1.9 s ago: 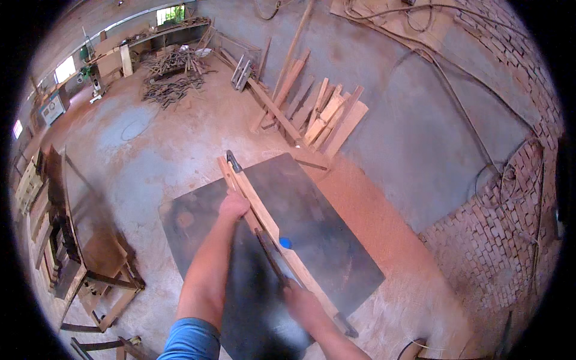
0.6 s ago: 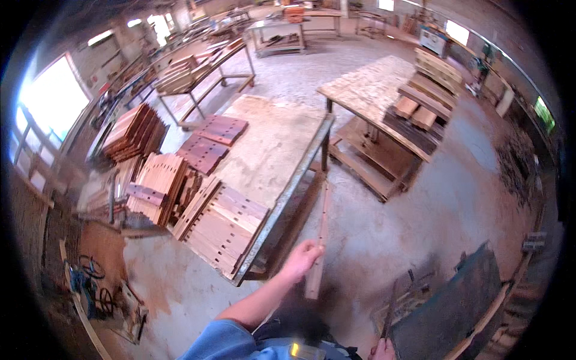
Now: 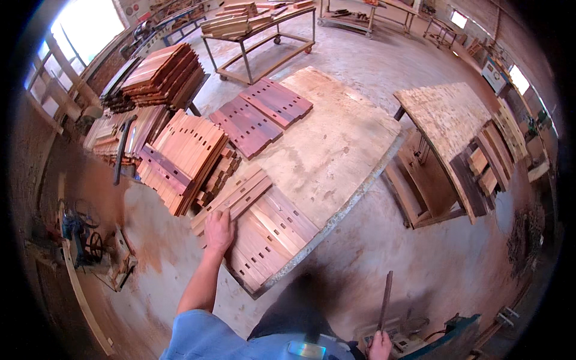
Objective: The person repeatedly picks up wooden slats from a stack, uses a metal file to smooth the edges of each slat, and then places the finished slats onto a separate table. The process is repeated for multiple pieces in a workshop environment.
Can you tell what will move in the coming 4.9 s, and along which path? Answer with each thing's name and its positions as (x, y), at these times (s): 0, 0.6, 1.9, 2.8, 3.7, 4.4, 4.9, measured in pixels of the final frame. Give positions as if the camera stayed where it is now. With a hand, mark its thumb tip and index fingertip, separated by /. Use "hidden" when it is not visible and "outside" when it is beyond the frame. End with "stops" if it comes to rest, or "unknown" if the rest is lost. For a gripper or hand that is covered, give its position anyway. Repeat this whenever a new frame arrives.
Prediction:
long dark metal file: (384, 304) (403, 285) (451, 291) (437, 309) outside outside outside
wooden slat with drilled holes: (238, 209) (250, 203) hidden hidden hidden hidden hidden
reddish wooden slat with drilled holes: hidden hidden (488, 168) (496, 204) (468, 336) outside outside
left hand: (232, 222)/(227, 210) (300, 227)/(294, 211) (480, 169)/(487, 157) (493, 202)/(489, 202) (467, 335)/(465, 334) outside outside
right hand: (378, 331)/(378, 330) (397, 312)/(395, 310) (444, 300)/(437, 303) (428, 317)/(422, 319) outside outside outside

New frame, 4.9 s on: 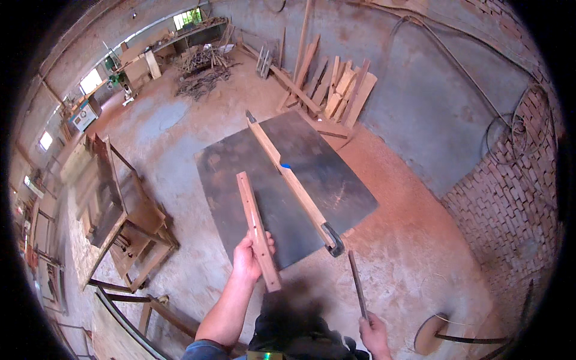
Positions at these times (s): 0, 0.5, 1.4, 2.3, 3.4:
long dark metal file: (358, 287) (364, 297) (344, 287) (336, 274) (308, 225)
reddish wooden slat with drilled holes: (258, 231) (297, 225) (303, 217) (297, 210) (274, 176)
left hand: (253, 234)/(261, 229) (297, 229)/(298, 222) (301, 227)/(293, 218) (299, 216)/(282, 205) (273, 181)/(263, 171)
right hand: (361, 320)/(360, 315) (368, 327)/(368, 320) (358, 318)/(360, 309) (351, 305)/(352, 296) (320, 260)/(323, 252)

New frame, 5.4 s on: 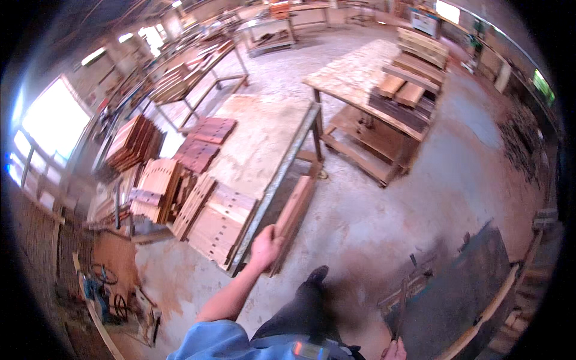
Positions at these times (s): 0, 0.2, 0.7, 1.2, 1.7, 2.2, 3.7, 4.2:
long dark metal file: (400, 310) (382, 284) (343, 231) (377, 203) (402, 178) (436, 182) (427, 218) (387, 256)
reddish wooden slat with drilled holes: (290, 220) (212, 216) (192, 199) (206, 190) stops
pale wooden slat with drilled holes: (409, 79) (409, 79) (409, 79) (409, 79) (409, 79) (408, 78) (401, 112) (374, 156)
left hand: (281, 238)/(275, 228) (217, 241)/(212, 233) (202, 232)/(198, 225) (196, 229)/(197, 230) (301, 154)/(299, 143) (396, 87)/(397, 74) (389, 111)/(396, 120) (367, 154)/(378, 161)
right hand: (392, 343)/(396, 339) (383, 316)/(385, 314) (352, 258)/(358, 259) (356, 233)/(359, 232) (411, 201)/(413, 201) (434, 198)/(434, 204) (423, 245)/(423, 243) (383, 283)/(387, 285)

